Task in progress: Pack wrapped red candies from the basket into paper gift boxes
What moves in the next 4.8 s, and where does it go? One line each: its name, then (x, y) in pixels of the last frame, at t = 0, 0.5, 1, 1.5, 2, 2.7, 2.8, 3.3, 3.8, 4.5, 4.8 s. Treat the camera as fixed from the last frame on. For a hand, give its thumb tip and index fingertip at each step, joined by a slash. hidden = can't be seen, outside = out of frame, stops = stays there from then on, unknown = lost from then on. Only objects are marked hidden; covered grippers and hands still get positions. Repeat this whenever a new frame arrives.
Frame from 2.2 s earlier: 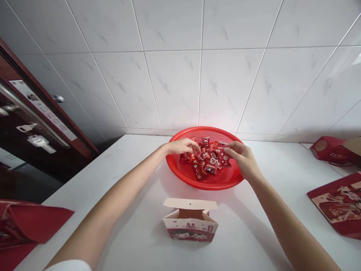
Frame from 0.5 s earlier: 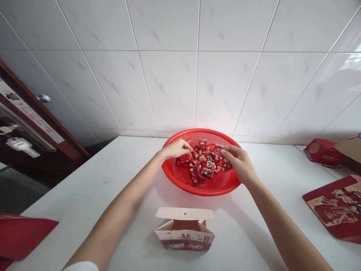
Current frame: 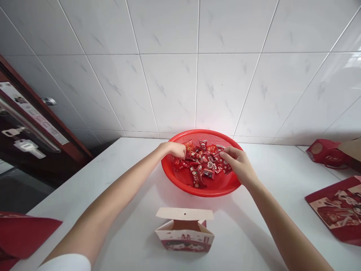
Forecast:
bunch of red white-dotted and orange wrapped candies: (221, 158) (220, 159) (220, 158) (218, 157) (215, 150) (216, 150) (216, 150) (218, 152) stops
left hand: (181, 162)/(182, 163) (189, 157)/(195, 156) (208, 155)/(208, 154) (215, 159)/(211, 162) (211, 148)/(207, 154) (215, 154)/(212, 152) (215, 155)/(212, 152) (213, 165)/(214, 150) (213, 163)/(213, 149) (213, 156)/(212, 147) (198, 158)/(200, 157)
right hand: (217, 151)/(224, 159) (217, 151)/(223, 159) (216, 150)/(223, 159) (215, 151)/(220, 159) (214, 154)/(212, 155) (216, 152)/(216, 152) (214, 155)/(216, 153) (212, 161)/(215, 153) (213, 157)/(213, 150) (213, 159)/(216, 151) (213, 157)/(217, 151)

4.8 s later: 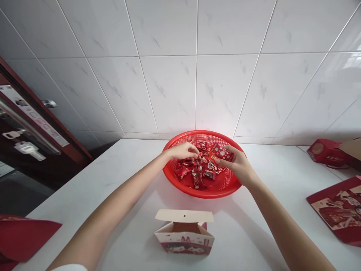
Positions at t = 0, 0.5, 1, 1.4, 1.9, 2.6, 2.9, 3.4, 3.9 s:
bunch of red white-dotted and orange wrapped candies: (220, 154) (220, 154) (220, 154) (220, 154) (226, 148) stops
left hand: (198, 158)/(200, 158) (188, 170)/(194, 168) (188, 174)/(191, 171) (191, 175)/(190, 173) (195, 152)/(188, 150) (202, 149)/(196, 152) (204, 147)/(199, 149) (213, 149)/(216, 146) (215, 155)/(217, 150)
right hand: (213, 158)/(217, 152) (212, 159)/(216, 151) (213, 159)/(216, 152) (213, 159)/(216, 152) (219, 151)/(224, 148) (219, 151)/(223, 148) (218, 151)/(222, 148) (218, 152)/(222, 147) (219, 154)/(219, 147)

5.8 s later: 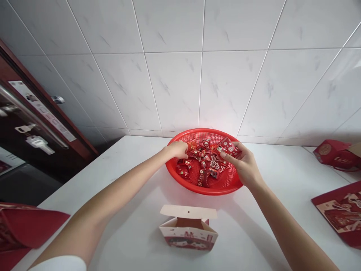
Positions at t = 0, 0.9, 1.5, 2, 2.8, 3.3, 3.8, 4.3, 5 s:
bunch of dark red wrapped candies: hidden (198, 152) (202, 151) (201, 153) (200, 155) hidden hidden hidden (207, 151)

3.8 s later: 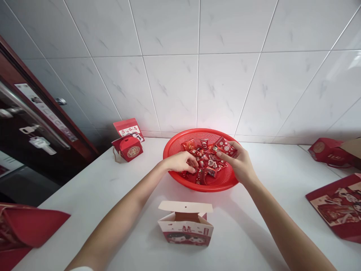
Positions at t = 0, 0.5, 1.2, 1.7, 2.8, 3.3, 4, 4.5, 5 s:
bunch of dark red wrapped candies: hidden hidden (204, 150) (204, 151) (205, 153) (205, 151) (206, 155) (208, 157) (201, 157)
left hand: (195, 172)/(198, 169) (191, 175)/(194, 173) (211, 158)/(212, 148) (211, 159)/(212, 149) (214, 157)/(215, 152) (216, 152)/(214, 153) (211, 147)/(209, 154) (217, 151)/(213, 151) (210, 165)/(209, 144)

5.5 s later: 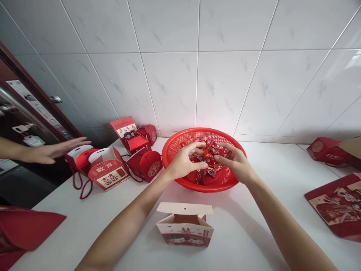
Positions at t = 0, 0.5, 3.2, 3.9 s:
paper gift box with cartoon wedding couple: (185, 227) (185, 227) (197, 233) (200, 235)
bunch of red white-dotted and orange wrapped candies: (218, 153) (229, 145) hidden (208, 218)
bunch of dark red wrapped candies: (199, 157) (186, 164) (184, 229) (184, 227)
left hand: (209, 166)/(207, 146) (194, 168)/(199, 157) (196, 240)/(205, 215) (192, 245)/(199, 202)
right hand: (213, 154)/(212, 148) (225, 151)/(223, 144) unknown

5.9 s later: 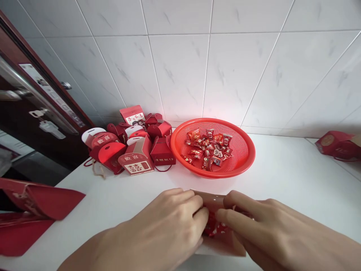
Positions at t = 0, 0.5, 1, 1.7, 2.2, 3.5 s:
paper gift box with cartoon wedding couple: (217, 226) (213, 224) (211, 214) (200, 199) (210, 199) (221, 210)
bunch of red white-dotted and orange wrapped candies: (214, 225) (212, 222) (209, 218) hidden hidden hidden
left hand: (199, 226)/(206, 224) (200, 229)/(204, 226) (203, 206)/(202, 198) (190, 192)/(200, 200) (199, 168)/(205, 140) (206, 176)/(211, 163)
right hand: (234, 232)/(232, 246) (215, 228)/(221, 242) (239, 228)/(213, 198) (220, 194)/(220, 188) (232, 174)/(240, 175) (235, 179)/(227, 166)

